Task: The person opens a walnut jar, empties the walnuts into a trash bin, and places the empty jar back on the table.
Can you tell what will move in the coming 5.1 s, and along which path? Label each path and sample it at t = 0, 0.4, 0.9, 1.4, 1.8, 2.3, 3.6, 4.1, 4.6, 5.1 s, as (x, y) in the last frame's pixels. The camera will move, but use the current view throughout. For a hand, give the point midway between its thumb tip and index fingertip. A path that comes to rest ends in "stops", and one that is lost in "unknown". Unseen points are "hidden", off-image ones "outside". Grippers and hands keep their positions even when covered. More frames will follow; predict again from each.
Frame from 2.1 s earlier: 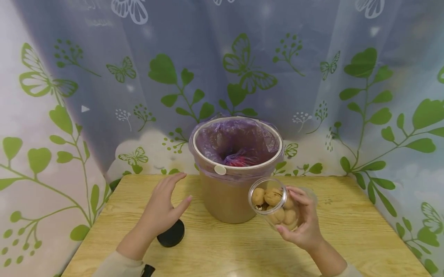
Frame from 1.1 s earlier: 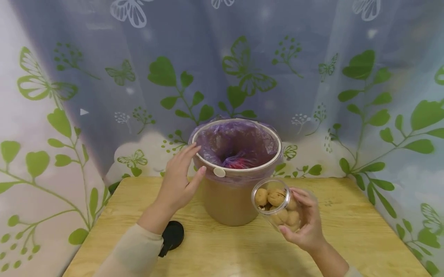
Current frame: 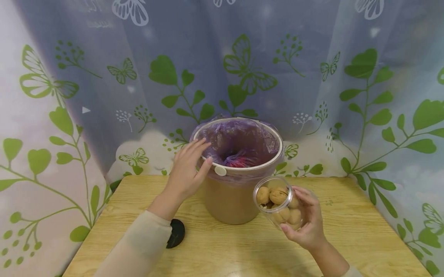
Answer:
clear plastic jar: (280, 204) (283, 203) (286, 198) (290, 191) (296, 180) (299, 169) (298, 146) (292, 141) (289, 140) (287, 137)
bunch of walnuts: (280, 204) (282, 203) (285, 198) (289, 191) (295, 180) (298, 170) (297, 147) (290, 141) (288, 140) (287, 137)
right hand: (285, 203) (287, 202) (291, 197) (294, 192) (301, 182) (304, 171) (300, 146) (293, 140) (289, 137) (289, 135)

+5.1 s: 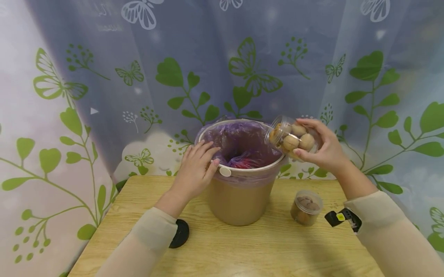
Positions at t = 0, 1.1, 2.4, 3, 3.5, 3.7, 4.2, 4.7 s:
clear plastic jar: (292, 138) (290, 138) (288, 139) (286, 141) (283, 141) (283, 141) (285, 138) (282, 136)
bunch of walnuts: (292, 138) (290, 139) (281, 144) (280, 146) (278, 144) (278, 145) (281, 145) (283, 142)
right hand: (294, 137) (288, 136) (283, 139) (281, 140) (279, 139) (279, 138) (280, 137) (277, 135)

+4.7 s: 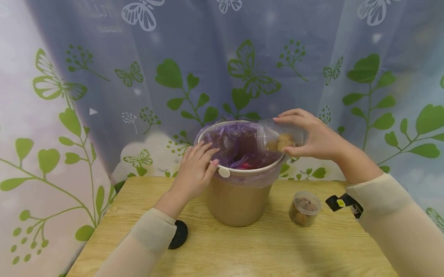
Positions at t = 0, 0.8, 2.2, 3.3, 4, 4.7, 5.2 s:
clear plastic jar: (281, 137) (279, 144) (277, 139) (276, 143) (278, 144) (285, 146) (290, 147)
bunch of walnuts: (282, 143) (273, 151) hidden hidden hidden hidden hidden
right hand: (276, 136) (274, 143) (273, 139) (273, 143) (274, 144) (281, 147) (283, 149)

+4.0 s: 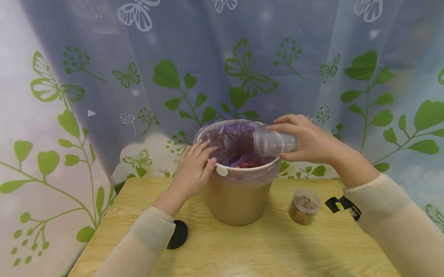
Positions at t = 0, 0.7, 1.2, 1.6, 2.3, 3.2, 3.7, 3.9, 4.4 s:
clear plastic jar: (276, 142) (282, 144) (287, 145) (292, 149) (296, 157) (290, 177) (283, 190) (281, 193) (278, 198)
right hand: (271, 143) (278, 145) (280, 147) (287, 150) (295, 157) (294, 177) (288, 189) (285, 191) (281, 195)

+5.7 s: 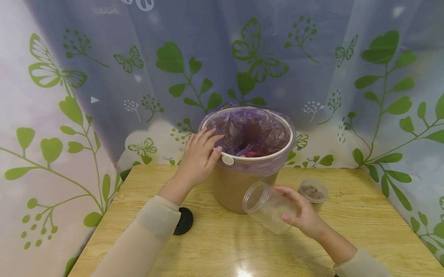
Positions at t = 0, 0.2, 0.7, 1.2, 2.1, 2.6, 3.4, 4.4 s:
clear plastic jar: (269, 208) (268, 210) (264, 214) (260, 214) (250, 221) (243, 225) (243, 227) (249, 225)
right hand: (274, 196) (273, 199) (268, 203) (264, 205) (254, 211) (248, 216) (249, 218) (253, 217)

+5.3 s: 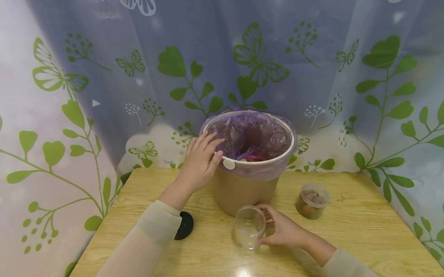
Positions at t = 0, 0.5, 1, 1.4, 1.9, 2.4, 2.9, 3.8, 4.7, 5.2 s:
right hand: (254, 220) (254, 219) (254, 219) (254, 218) (258, 216) (269, 214) (284, 208) (309, 197) (316, 193) (319, 193)

